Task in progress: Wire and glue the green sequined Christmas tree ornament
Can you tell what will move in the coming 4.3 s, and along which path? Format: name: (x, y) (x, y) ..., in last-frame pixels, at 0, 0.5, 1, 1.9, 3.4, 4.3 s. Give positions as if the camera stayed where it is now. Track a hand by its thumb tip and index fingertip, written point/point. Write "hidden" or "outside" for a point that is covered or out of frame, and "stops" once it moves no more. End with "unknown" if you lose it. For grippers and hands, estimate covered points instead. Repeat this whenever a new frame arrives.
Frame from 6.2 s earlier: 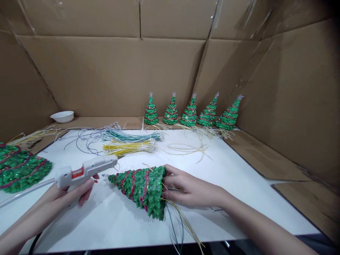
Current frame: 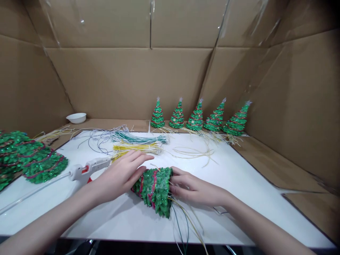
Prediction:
left hand: (144, 167)/(154, 162) (148, 162)/(150, 168) (150, 164)/(152, 167) (154, 166)/(156, 172) (153, 164)/(160, 164) (156, 164)/(163, 156)

